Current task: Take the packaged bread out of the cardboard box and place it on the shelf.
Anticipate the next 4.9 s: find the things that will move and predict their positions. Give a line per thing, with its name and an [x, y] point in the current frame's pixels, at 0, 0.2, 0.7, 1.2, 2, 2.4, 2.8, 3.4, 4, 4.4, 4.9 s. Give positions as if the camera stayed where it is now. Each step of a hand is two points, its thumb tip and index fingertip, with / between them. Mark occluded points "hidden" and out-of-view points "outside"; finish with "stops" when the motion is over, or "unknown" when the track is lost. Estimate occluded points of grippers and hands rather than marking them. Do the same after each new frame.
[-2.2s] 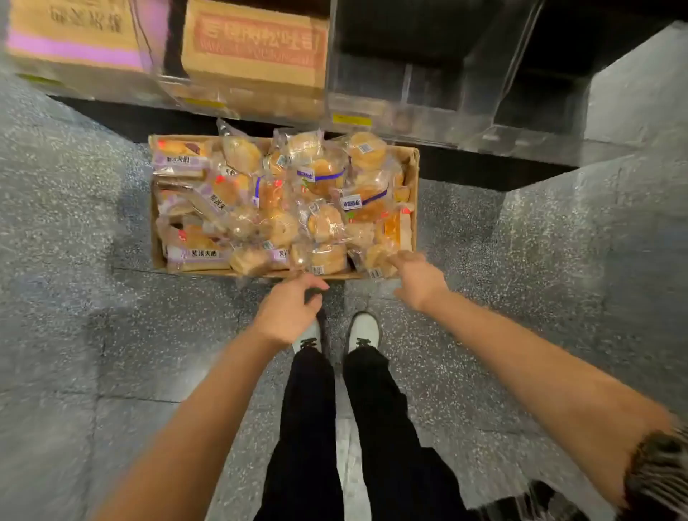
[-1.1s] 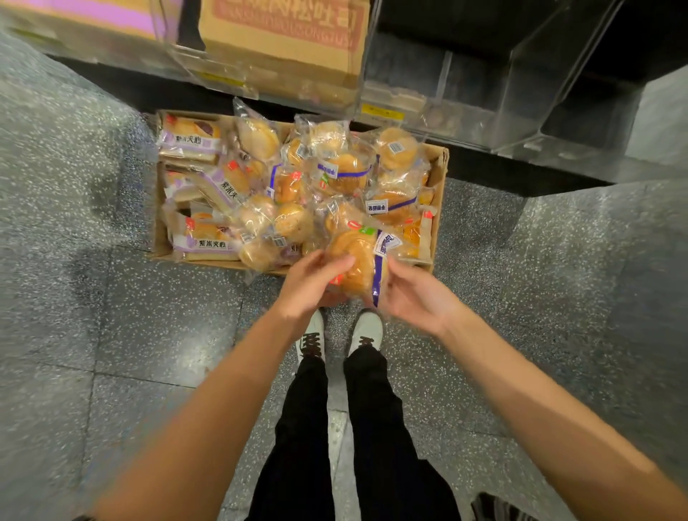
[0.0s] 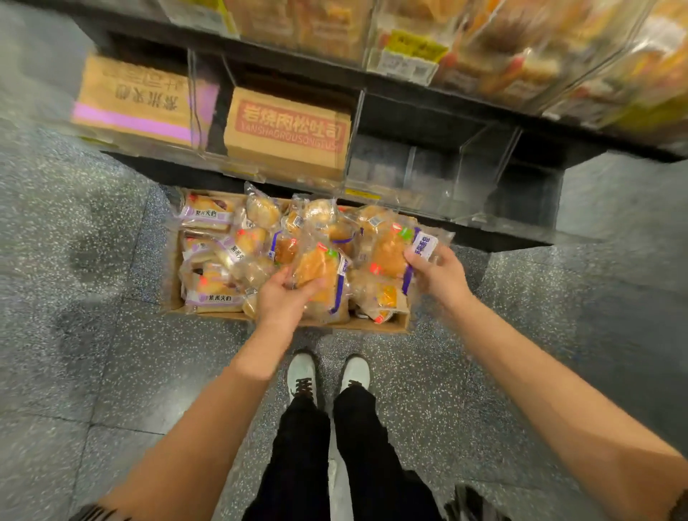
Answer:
packaged round bread with blue stripe: [320, 279] [345, 226] hidden hidden hidden hidden hidden hidden outside outside outside
packaged round bread with blue stripe: [400, 252] [460, 213] hidden hidden hidden outside outside outside outside stops
left hand: [328, 279]/[295, 261] [359, 235]/[316, 217] unknown
right hand: [400, 255]/[410, 252] [465, 220]/[448, 221] unknown

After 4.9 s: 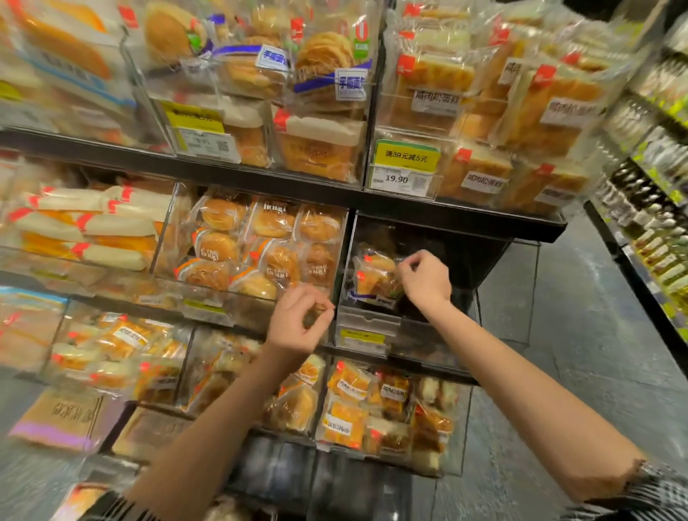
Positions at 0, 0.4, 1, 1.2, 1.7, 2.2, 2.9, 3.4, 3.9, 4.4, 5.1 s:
left hand: [328, 310]/[328, 314] [280, 497]/[280, 490] outside outside outside outside outside outside outside outside outside/[90, 434]
right hand: [403, 260]/[404, 263] [318, 376]/[320, 388] outside outside outside outside/[221, 518] outside outside/[182, 520] outside outside outside/[202, 475]

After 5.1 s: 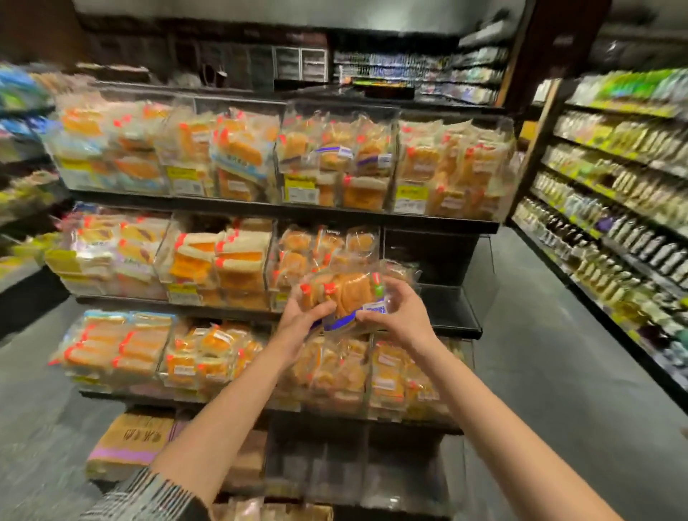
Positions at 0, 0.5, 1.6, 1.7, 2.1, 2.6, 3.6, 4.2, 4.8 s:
packaged round bread with blue stripe: [317, 295] [395, 252] [387, 244] [390, 247] [418, 243] [406, 282] [388, 289] hidden hidden
packaged round bread with blue stripe: [357, 299] [427, 258] [397, 283] [402, 283] [402, 283] [402, 283] [402, 283] hidden hidden
left hand: [338, 308]/[319, 284] [406, 253]/[383, 243] [390, 249]/[369, 245] [390, 252]/[373, 244] [409, 253]/[399, 231] [376, 255]/[379, 255] [250, 387]/[257, 382] outside outside
right hand: [352, 317]/[373, 286] [432, 257]/[438, 254] [400, 280]/[418, 263] [403, 259]/[414, 253] [424, 245]/[423, 243] [411, 290]/[410, 291] [293, 338]/[294, 339] outside outside

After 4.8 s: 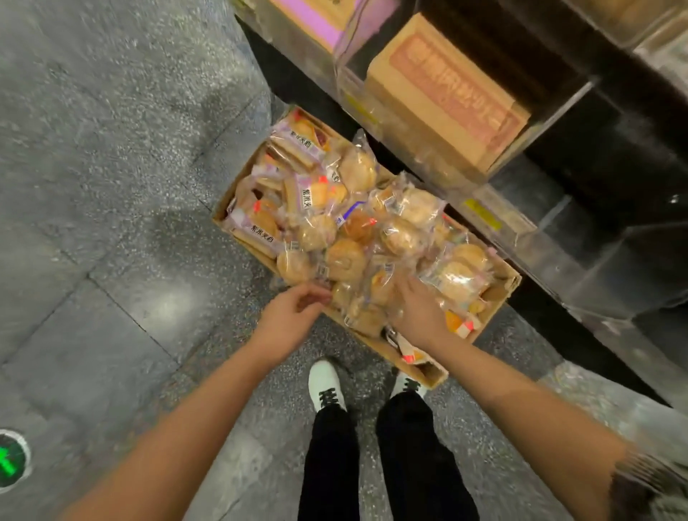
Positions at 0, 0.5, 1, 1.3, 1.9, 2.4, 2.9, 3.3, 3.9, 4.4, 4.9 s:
packaged round bread with blue stripe: [385, 281] [395, 288] [404, 295] [389, 286] [388, 286] [517, 221] hidden hidden hidden hidden hidden
packaged round bread with blue stripe: [455, 279] [455, 279] [455, 279] [455, 279] [452, 286] outside hidden hidden hidden hidden hidden
left hand: [319, 304]/[334, 297] [320, 315]/[332, 306] [391, 284]/[382, 289] [372, 282]/[371, 280] [375, 282]/[363, 268] [490, 231]/[475, 219] unknown
right hand: [390, 312]/[396, 267] [411, 297]/[412, 282] [417, 320]/[401, 302] [460, 304]/[462, 307] [450, 283]/[465, 292] outside unknown

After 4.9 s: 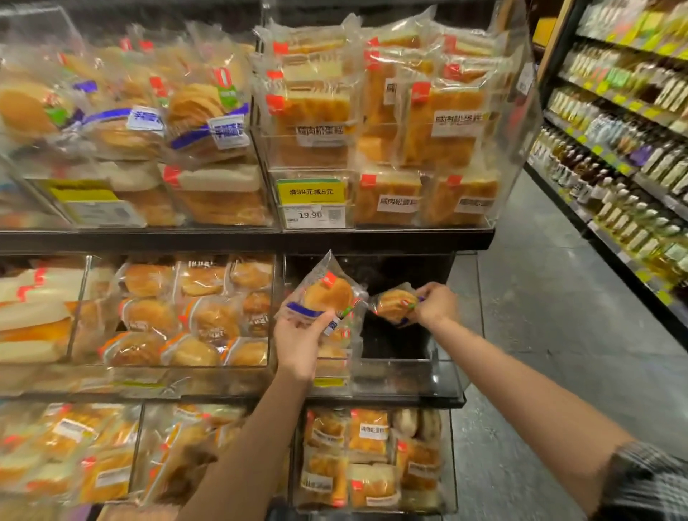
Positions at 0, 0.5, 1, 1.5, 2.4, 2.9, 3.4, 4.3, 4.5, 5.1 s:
packaged round bread with blue stripe: [327, 298] [323, 299] [327, 297] [409, 310] [382, 317] [376, 320] stops
packaged round bread with blue stripe: [394, 304] [397, 306] [377, 304] stops
left hand: [335, 313]/[312, 290] [332, 316]/[307, 295] [333, 312]/[312, 298] [311, 294]/[304, 291] [310, 327]/[324, 319] outside outside outside outside outside
right hand: [409, 303]/[412, 299] [413, 314]/[430, 308] [386, 279]/[393, 281] [415, 319]/[409, 297] [383, 309]/[386, 295] [189, 492]/[192, 492] outside outside outside outside

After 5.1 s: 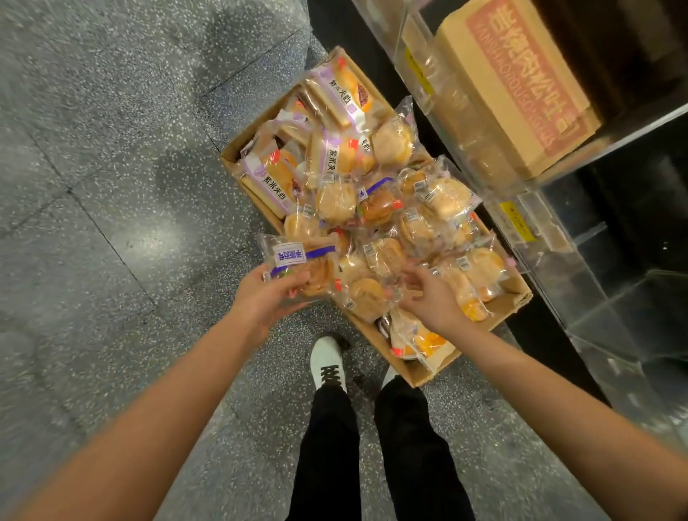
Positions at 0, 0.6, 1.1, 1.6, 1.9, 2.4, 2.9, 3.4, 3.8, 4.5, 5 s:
packaged round bread with blue stripe: [304, 265] [279, 302] [314, 273] hidden hidden hidden hidden hidden hidden hidden hidden
packaged round bread with blue stripe: [367, 299] [366, 304] [604, 284] hidden hidden hidden hidden hidden hidden hidden hidden
left hand: [311, 279]/[300, 264] [290, 301]/[270, 294] [358, 280]/[258, 200] unknown
right hand: [395, 297]/[399, 270] [365, 304]/[374, 286] [626, 333]/[604, 295] unknown

